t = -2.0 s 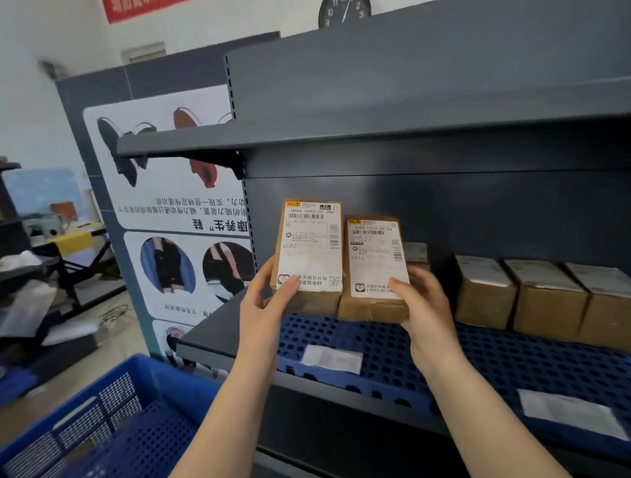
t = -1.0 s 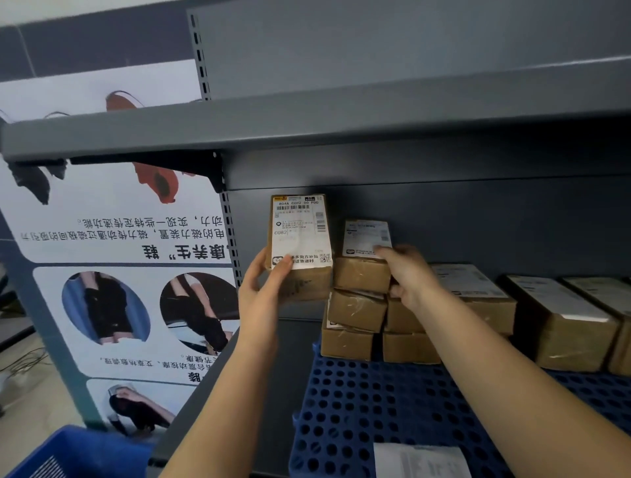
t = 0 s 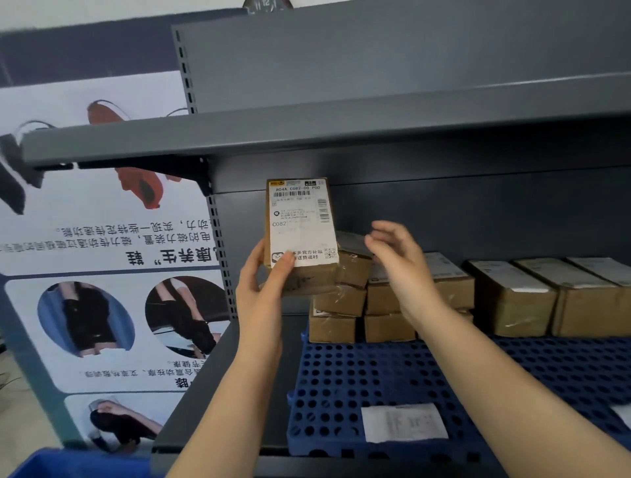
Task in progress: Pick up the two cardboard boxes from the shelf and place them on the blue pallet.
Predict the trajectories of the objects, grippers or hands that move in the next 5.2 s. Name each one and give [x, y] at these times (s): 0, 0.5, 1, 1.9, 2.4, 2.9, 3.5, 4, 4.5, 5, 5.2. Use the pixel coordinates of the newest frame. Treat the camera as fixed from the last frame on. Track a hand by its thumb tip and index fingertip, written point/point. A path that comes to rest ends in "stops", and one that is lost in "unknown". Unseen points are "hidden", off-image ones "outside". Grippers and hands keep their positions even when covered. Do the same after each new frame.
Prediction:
tall cardboard box with white label: [302, 235] [440, 231] [535, 222] [510, 251] [519, 251] stops
left hand: [295, 255]/[275, 234] [461, 262]/[419, 230] [565, 233]/[525, 216] [534, 233]/[502, 237] [532, 239]/[497, 214] [580, 279]/[563, 230] outside unknown
right hand: [364, 237]/[367, 222] [473, 252]/[473, 228] [586, 224]/[579, 209] [550, 228]/[534, 234] [562, 228]/[564, 212] [619, 286]/[630, 251] outside unknown

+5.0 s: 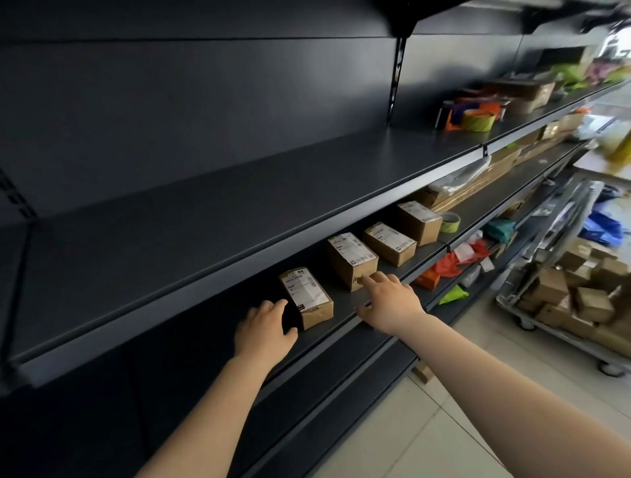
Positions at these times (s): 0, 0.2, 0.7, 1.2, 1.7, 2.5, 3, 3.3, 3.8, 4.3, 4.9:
flat cardboard box with white label: [307, 297] [307, 297] [307, 297] [314, 294] [327, 291] [298, 378] hidden hidden hidden hidden hidden
tall cardboard box with white label: [352, 260] [352, 260] [352, 260] [356, 264] [355, 267] [322, 320] outside hidden hidden hidden hidden
left hand: [297, 323]/[285, 292] [308, 312]/[295, 288] [324, 301]/[302, 290] [325, 287]/[290, 287] [332, 289]/[313, 291] [315, 386]/[282, 389] unknown
right hand: [354, 307]/[356, 276] [358, 291]/[357, 267] [369, 265]/[364, 250] [352, 254]/[354, 249] [355, 261]/[356, 254] [341, 316]/[324, 304] outside unknown

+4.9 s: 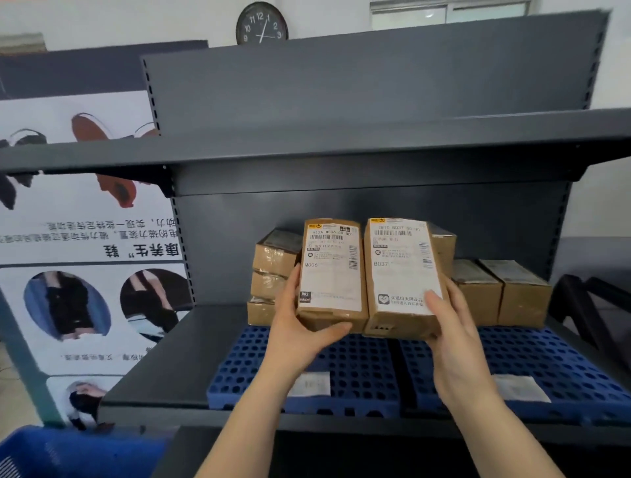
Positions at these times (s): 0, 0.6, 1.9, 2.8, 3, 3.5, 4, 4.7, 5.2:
flat cardboard box with white label: [332, 274] [324, 237] [316, 252] stops
tall cardboard box with white label: [402, 277] [375, 234] [374, 229] [501, 213] [498, 225] [476, 248] [468, 251] stops
left hand: [357, 327]/[308, 262] [333, 256]/[301, 224] [361, 240]/[350, 212] [509, 225]/[482, 197] [508, 234]/[483, 208] [476, 258]/[470, 229] [468, 273]/[464, 250] [481, 277]/[479, 252] [532, 319]/[540, 280]
right hand: [422, 290]/[428, 268] [385, 224]/[385, 218] [391, 220]/[388, 219] [558, 205]/[536, 202] [548, 215]/[534, 213] [492, 251]/[496, 234] [487, 258]/[492, 236] [502, 267]/[520, 236] [584, 345]/[600, 314]

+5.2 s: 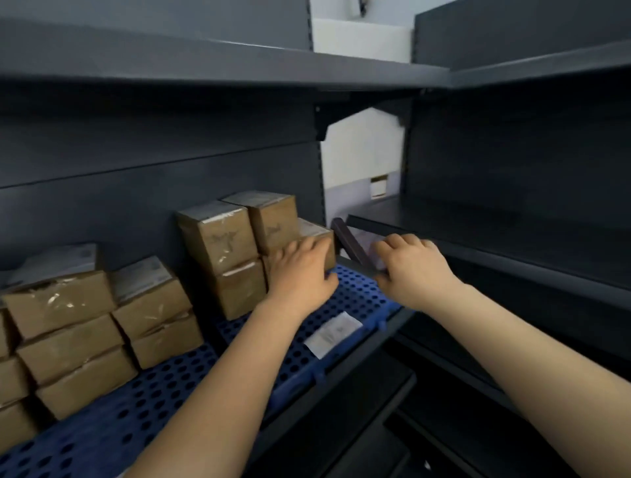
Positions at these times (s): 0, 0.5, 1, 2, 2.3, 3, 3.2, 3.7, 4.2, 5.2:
left hand: [337, 266]/[331, 229] [558, 295]/[554, 246] outside unknown
right hand: [372, 271]/[372, 242] [624, 313]/[625, 274] outside unknown

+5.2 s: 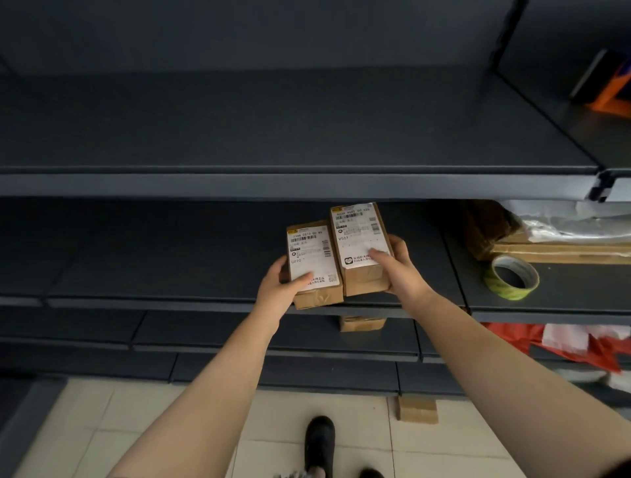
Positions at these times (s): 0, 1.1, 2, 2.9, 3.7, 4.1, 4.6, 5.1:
flat cardboard box with white label: [314, 264] [142, 327] outside hidden hidden hidden hidden hidden
tall cardboard box with white label: [361, 248] [210, 283] outside hidden hidden hidden hidden hidden
left hand: [315, 274]/[294, 254] [126, 357]/[91, 328] outside unknown
right hand: [364, 249]/[376, 233] [204, 299]/[222, 261] outside unknown

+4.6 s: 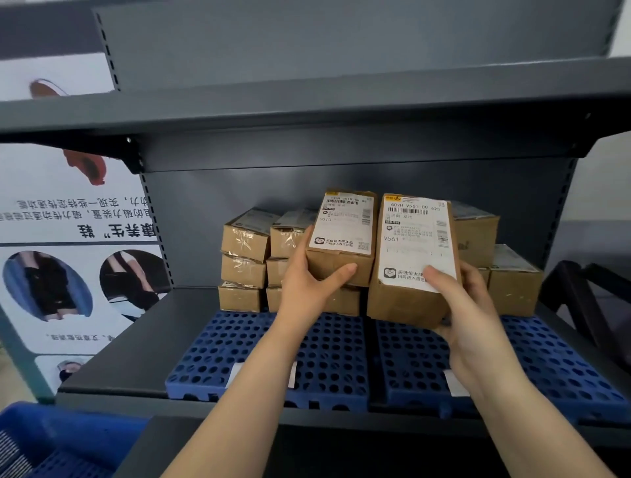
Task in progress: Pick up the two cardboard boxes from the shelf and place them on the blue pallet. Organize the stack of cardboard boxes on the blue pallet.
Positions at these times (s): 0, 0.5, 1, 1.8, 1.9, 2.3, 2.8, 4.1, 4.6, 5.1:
tall cardboard box with white label: [414, 259] [400, 262] [397, 263] [418, 264] [426, 263] [481, 281] [586, 243] [507, 230] stops
left hand: [354, 267]/[323, 224] [345, 258]/[312, 230] [343, 249]/[331, 231] [361, 228]/[348, 209] [375, 238]/[370, 216] [451, 298]/[449, 264] [586, 251]/[565, 226] [496, 232]/[483, 212] [345, 269]/[325, 248] [235, 293]/[209, 258]
right hand: [422, 266]/[435, 249] [403, 257]/[416, 248] [402, 259]/[411, 254] [431, 266]/[431, 258] [440, 266]/[440, 258] [501, 293]/[501, 273] outside/[617, 235] [536, 223]/[558, 190] [407, 268]/[406, 234] [336, 295]/[365, 265]

